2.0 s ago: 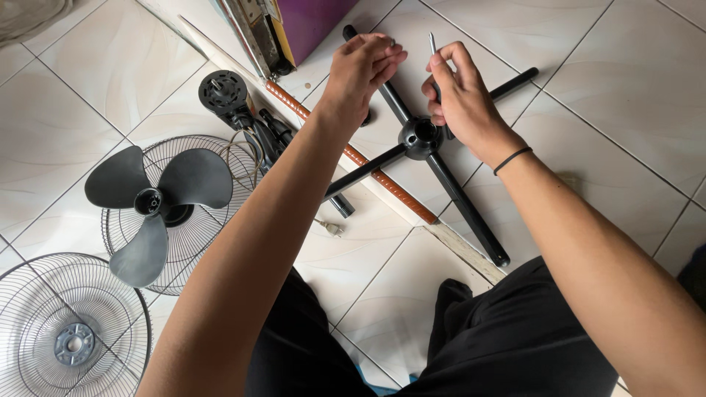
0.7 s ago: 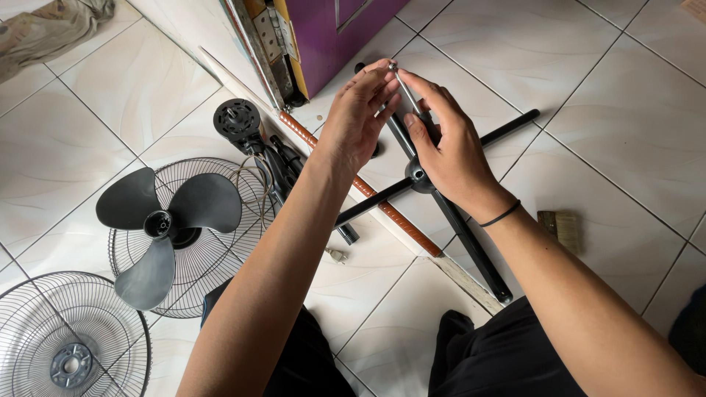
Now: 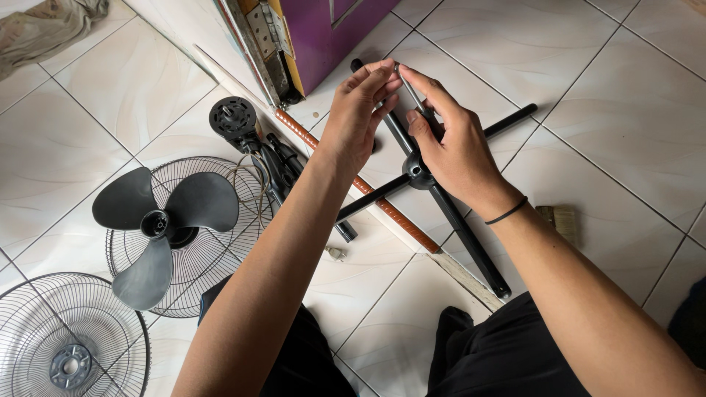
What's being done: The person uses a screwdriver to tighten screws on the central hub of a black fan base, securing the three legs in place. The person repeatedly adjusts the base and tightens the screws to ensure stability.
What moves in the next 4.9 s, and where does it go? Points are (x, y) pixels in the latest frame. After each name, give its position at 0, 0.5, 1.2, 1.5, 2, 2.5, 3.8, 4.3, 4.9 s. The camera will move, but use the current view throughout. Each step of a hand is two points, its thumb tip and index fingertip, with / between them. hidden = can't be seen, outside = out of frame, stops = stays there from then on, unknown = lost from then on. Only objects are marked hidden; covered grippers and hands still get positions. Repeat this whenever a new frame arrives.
black cross-shaped fan base: (418, 170) (418, 170) (418, 170) (416, 159) (419, 161) (415, 156) (410, 164) (410, 161) (405, 127)
black-handled screwdriver: (425, 111) (429, 118) (494, 100) (499, 105) (495, 109) (498, 115) (477, 124) (468, 124) (481, 123)
small silver screw: (396, 65) (424, 62) (464, 57) (470, 61) (464, 71) (464, 79) (443, 96) (433, 100) (443, 94)
left hand: (387, 65)/(393, 68) (391, 76)/(394, 91) (446, 174)/(383, 166) (441, 171)/(385, 157) (435, 177)/(392, 159) (414, 184)/(396, 135) (420, 196)/(393, 147) (416, 190)/(390, 141) (402, 160)/(381, 93)
right hand: (406, 115)/(400, 64) (414, 126)/(403, 77) (475, 95)/(469, 50) (479, 98)/(476, 53) (479, 107)/(469, 67) (481, 112)/(468, 73) (463, 123)/(446, 91) (456, 126)/(438, 99) (466, 124)/(449, 90)

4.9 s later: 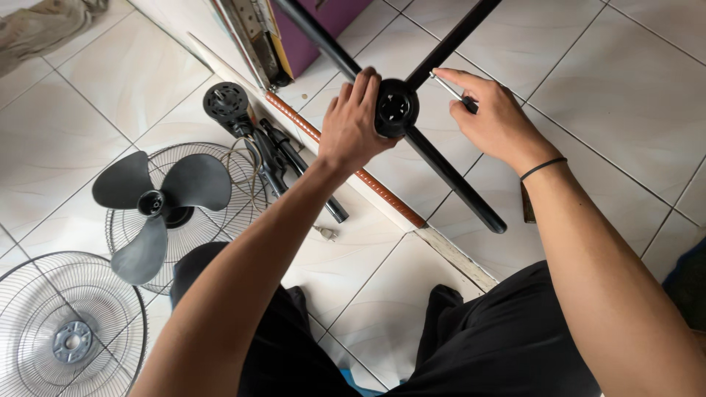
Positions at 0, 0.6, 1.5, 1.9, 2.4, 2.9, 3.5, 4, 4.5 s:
black cross-shaped fan base: (394, 107) (363, 89) (372, 88) stops
black-handled screwdriver: (468, 103) (451, 110) (428, 104) (428, 105) (428, 99) (422, 97) (419, 87) (415, 86) (416, 79)
small silver screw: (431, 74) (413, 82) (391, 76) (390, 77) (391, 74) (387, 75) (387, 76) (388, 77) hidden
left hand: (394, 144)/(373, 76) (355, 128)/(348, 48) (367, 130)/(352, 48) (362, 125)/(353, 47) (364, 125)/(355, 47) (366, 124)/(355, 48) stops
right hand: (454, 104)/(437, 71) (435, 109)/(416, 78) (412, 103)/(396, 73) (411, 103)/(393, 70) (417, 103)/(395, 71) (418, 103)/(390, 73) (419, 98)/(390, 74) (419, 97)/(393, 78) (418, 86)/(398, 73)

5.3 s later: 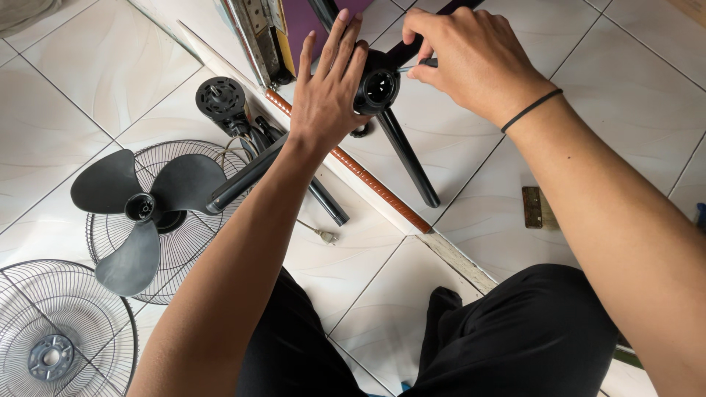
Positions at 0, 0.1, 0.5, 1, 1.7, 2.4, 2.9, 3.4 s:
black-handled screwdriver: (428, 64) (427, 63) (444, 64) (442, 66) (436, 69) stops
left hand: (369, 120)/(360, 43) (370, 121)/(360, 43) (370, 123)/(359, 43) (370, 126)/(356, 39) (371, 126)/(357, 38) (369, 122)/(362, 30) stops
right hand: (414, 73)/(417, 45) (409, 70)/(415, 39) (428, 62)/(442, 43) (437, 66)/(454, 52) (430, 71)/(438, 63) (433, 64)/(443, 69) (429, 70)/(444, 69) (437, 56)/(449, 75)

